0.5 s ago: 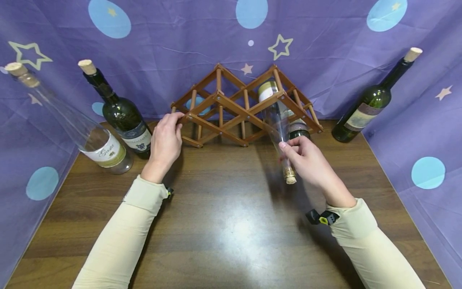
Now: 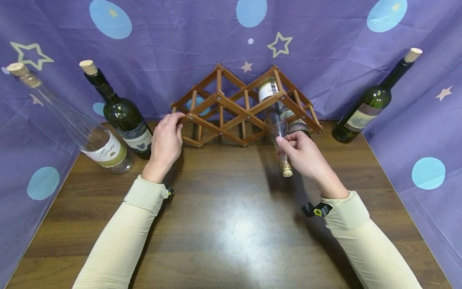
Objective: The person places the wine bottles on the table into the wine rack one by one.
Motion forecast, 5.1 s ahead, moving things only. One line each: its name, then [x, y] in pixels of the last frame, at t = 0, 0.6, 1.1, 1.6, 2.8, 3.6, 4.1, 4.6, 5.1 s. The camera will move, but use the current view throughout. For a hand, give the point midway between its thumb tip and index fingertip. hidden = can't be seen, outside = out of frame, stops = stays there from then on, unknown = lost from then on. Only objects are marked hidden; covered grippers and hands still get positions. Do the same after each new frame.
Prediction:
left hand: [178, 119] [178, 119] [178, 118] [177, 117] [187, 131] [202, 155] [209, 167] stops
right hand: [276, 140] [276, 139] [283, 137] [297, 131] [340, 116] [364, 115] [358, 115] [354, 117] [354, 118]

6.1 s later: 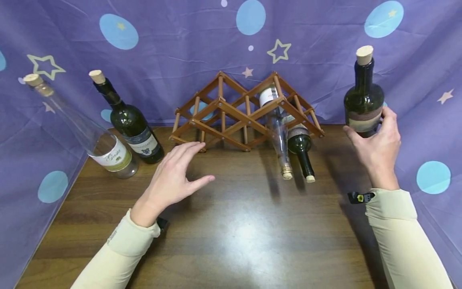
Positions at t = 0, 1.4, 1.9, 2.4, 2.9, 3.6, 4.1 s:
dark green bottle with cream and mauve label: [364, 107] [298, 130] [283, 138] [269, 147] [261, 150] [249, 151] [231, 152]
left hand: [204, 161] [209, 156] [221, 159] [227, 161] [223, 168] [209, 175] [196, 182]
right hand: [356, 116] [311, 125] [294, 132] [279, 138] [271, 140] [282, 132] [313, 115]

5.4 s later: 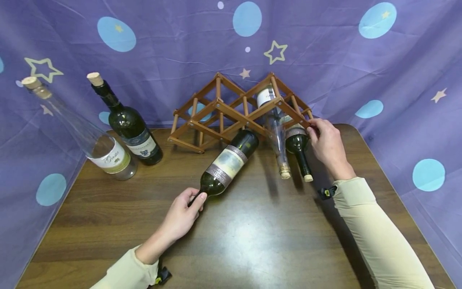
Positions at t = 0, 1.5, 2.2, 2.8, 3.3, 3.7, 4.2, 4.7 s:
dark green bottle with cream and mauve label: [227, 165] [241, 158] [245, 152] [246, 144] [245, 136] [244, 133] stops
left hand: [200, 197] [231, 197] [240, 190] [245, 179] [245, 169] [245, 164] stops

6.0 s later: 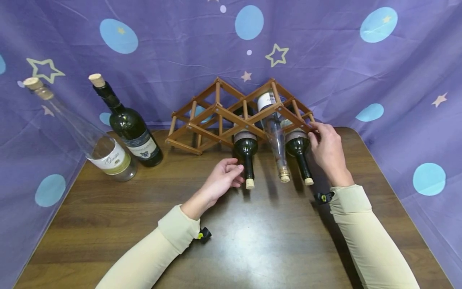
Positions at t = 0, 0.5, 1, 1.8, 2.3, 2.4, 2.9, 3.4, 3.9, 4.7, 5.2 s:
tall clear bottle with white and gold label: [93, 142] [93, 142] [93, 142] [93, 142] [93, 142] [93, 142] [93, 142] [93, 142] [94, 143] [98, 140] [113, 134]
left hand: [235, 164] [222, 158] [203, 152] [153, 148] [122, 148] [115, 149] [91, 146] [94, 145] [93, 146] [99, 146] [120, 139]
right hand: [305, 127] [310, 126] [311, 131] [311, 140] [312, 146] [312, 148] [303, 162] [302, 166] [303, 164] [304, 156] [300, 149]

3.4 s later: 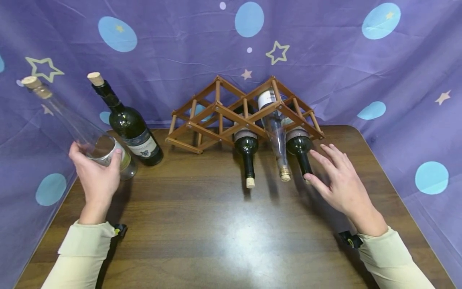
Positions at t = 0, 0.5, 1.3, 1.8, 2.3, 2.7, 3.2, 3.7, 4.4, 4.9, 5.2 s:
tall clear bottle with white and gold label: [92, 141] [93, 142] [97, 139] [112, 133] [134, 126] [151, 126] [173, 127] [193, 132] [206, 137] [212, 135] [227, 131]
left hand: [94, 144] [93, 145] [99, 145] [119, 138] [143, 132] [163, 132] [184, 133] [202, 136] [214, 141] [216, 140] [201, 142]
right hand: [303, 165] [304, 163] [305, 154] [300, 148] [289, 142] [276, 142] [259, 145] [247, 148] [246, 149] [255, 143] [268, 139]

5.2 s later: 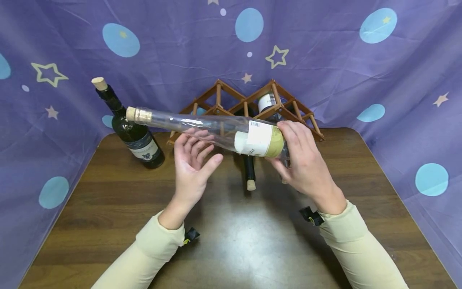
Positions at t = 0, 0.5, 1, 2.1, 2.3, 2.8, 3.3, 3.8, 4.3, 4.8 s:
tall clear bottle with white and gold label: [227, 132] [245, 134] [248, 139] [243, 151] [242, 153] [239, 156] [235, 156] [224, 156] [208, 160] [196, 165]
left hand: [202, 144] [172, 140] [163, 137] [217, 153] [218, 155] [218, 158] [215, 160] [203, 162] [190, 169] [177, 177]
right hand: [268, 140] [286, 140] [292, 140] [287, 143] [286, 145] [283, 146] [283, 143] [290, 136] [303, 126] [309, 123]

